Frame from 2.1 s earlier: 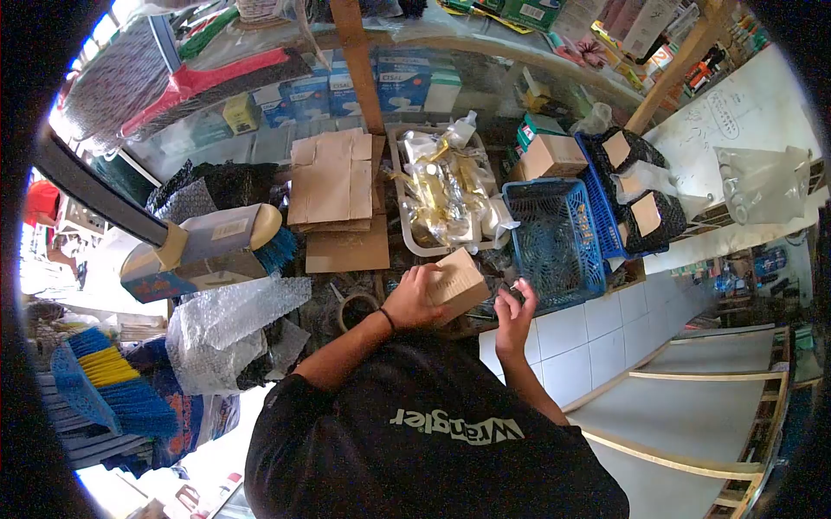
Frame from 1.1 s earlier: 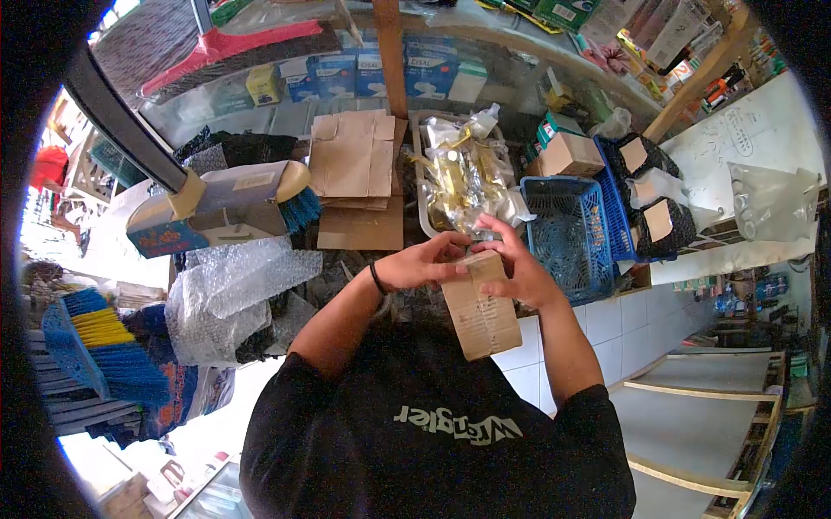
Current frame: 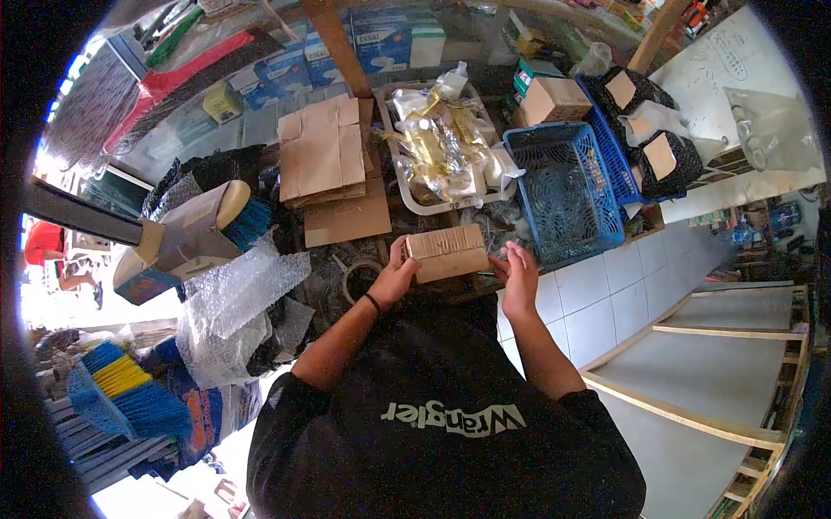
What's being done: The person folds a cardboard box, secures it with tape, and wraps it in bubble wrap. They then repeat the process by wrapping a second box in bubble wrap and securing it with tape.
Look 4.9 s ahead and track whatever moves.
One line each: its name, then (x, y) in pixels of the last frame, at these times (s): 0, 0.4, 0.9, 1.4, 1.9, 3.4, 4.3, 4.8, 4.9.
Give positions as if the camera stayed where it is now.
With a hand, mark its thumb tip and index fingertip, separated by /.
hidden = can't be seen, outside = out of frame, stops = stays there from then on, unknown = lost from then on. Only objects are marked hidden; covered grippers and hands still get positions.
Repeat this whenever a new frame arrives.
left hand: (417, 260)/(406, 236) (425, 264)/(399, 230) (459, 275)/(463, 244) (458, 275)/(461, 245) (458, 274)/(461, 245) (457, 274)/(464, 244) (457, 280)/(460, 250) (460, 274)/(468, 245) (459, 274)/(467, 244)
right hand: (510, 249)/(510, 243) (500, 249)/(500, 247) (485, 240)/(489, 241) (482, 241)/(487, 242) (480, 240)/(487, 242) (477, 238)/(495, 235) (482, 234)/(485, 239) (483, 237)/(481, 247) (484, 233)/(478, 241)

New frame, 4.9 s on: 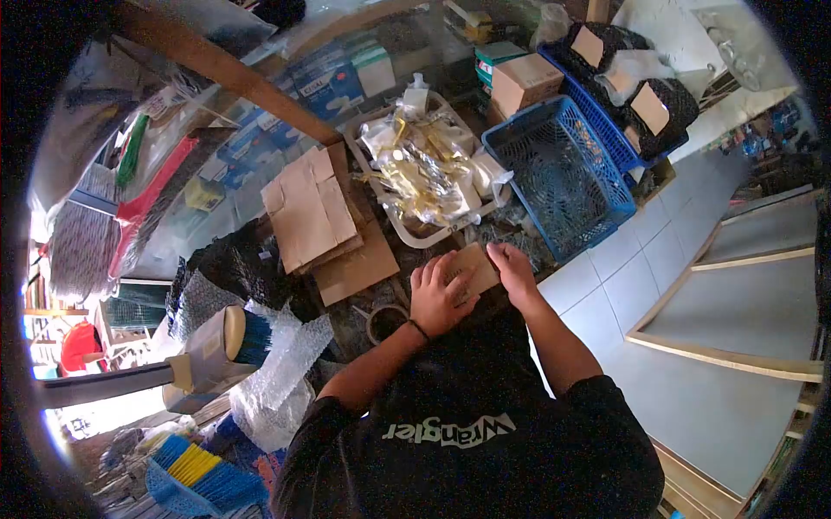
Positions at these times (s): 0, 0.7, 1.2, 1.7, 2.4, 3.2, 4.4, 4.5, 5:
small brown cardboard box: (470, 272) (467, 273) (464, 272) (462, 272) (452, 257) (498, 344) (467, 293) stops
left hand: (473, 298)/(472, 269) (473, 298)/(473, 268) (473, 298)/(473, 269) (472, 298)/(460, 262) (409, 274)/(445, 252) (477, 370)/(502, 340) (441, 333)/(477, 304) (432, 332)/(468, 303) (455, 345)/(415, 306)
right hand: (489, 247)/(486, 254) (490, 266)/(493, 264) (492, 267)/(502, 272) (484, 269)/(493, 265) (529, 284)/(534, 278) (545, 389)/(545, 364) (542, 386)/(531, 364) (516, 383)/(499, 356) (504, 293)/(500, 275)

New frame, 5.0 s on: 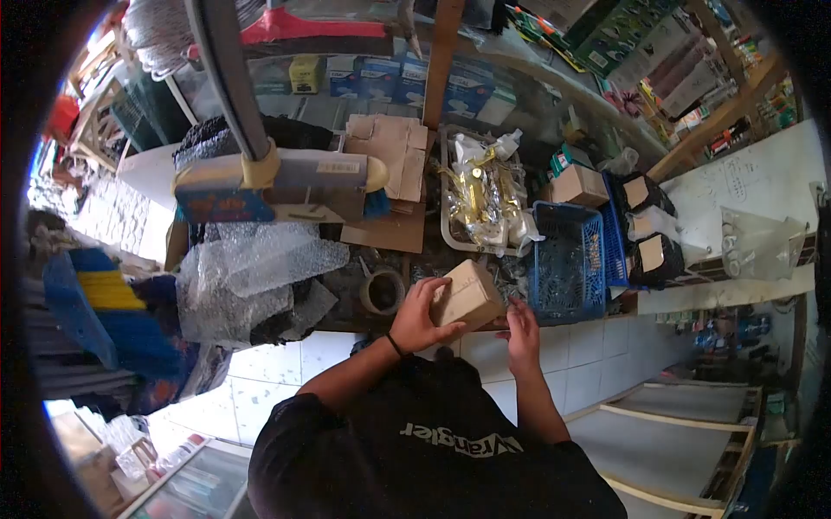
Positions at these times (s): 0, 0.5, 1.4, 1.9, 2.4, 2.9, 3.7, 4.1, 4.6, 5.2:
small clear bubble wrap sheet: hidden hidden hidden (372, 282) (344, 322) (320, 376) (349, 374) (441, 388) (524, 394) (557, 381)
long clear bubble wrap sheet: (283, 257) (283, 257) (272, 245) (296, 280) (296, 244) (253, 214) (268, 232) stops
left hand: (462, 327)/(447, 280) (473, 316)/(486, 279) (286, 270)/(269, 257) (415, 321)/(421, 312) (375, 352)/(378, 337) (314, 409)/(314, 414) (299, 400)/(296, 384) (379, 405)/(378, 385) (473, 427)/(457, 412) (563, 357)/(553, 370)
right hand: (510, 310)/(508, 298) (501, 301)/(510, 287) (441, 301)/(436, 296) (432, 305)/(424, 256) (340, 224)/(344, 217) (304, 164)/(306, 165) (343, 323)/(318, 300) (473, 344)/(463, 338) (573, 355)/(563, 352) (579, 364)/(570, 358)

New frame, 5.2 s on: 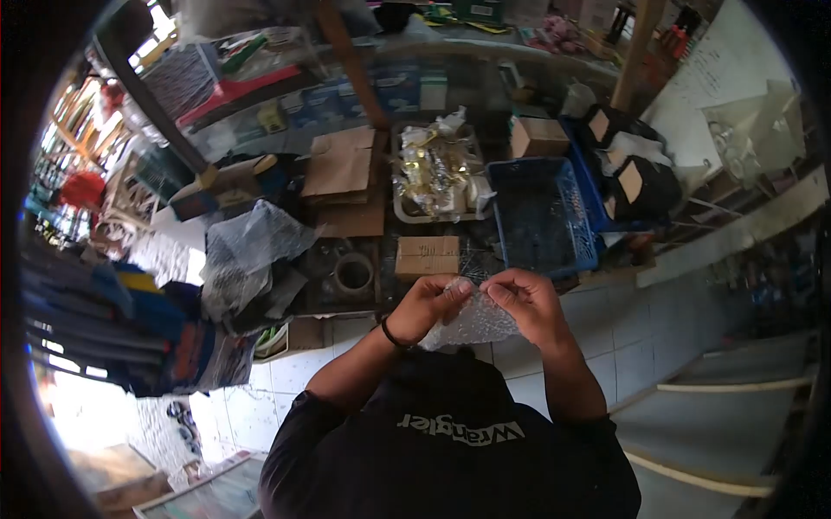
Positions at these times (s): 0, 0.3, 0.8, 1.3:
small clear bubble wrap sheet: (470, 315) (452, 306) (435, 300) (462, 317)
left hand: (466, 284)/(467, 304) (460, 269)/(461, 287) (430, 263)/(429, 279) (447, 288)/(447, 302)
right hand: (491, 292)/(484, 288) (478, 285)/(475, 277) (515, 261)/(514, 257) (607, 285)/(609, 288)

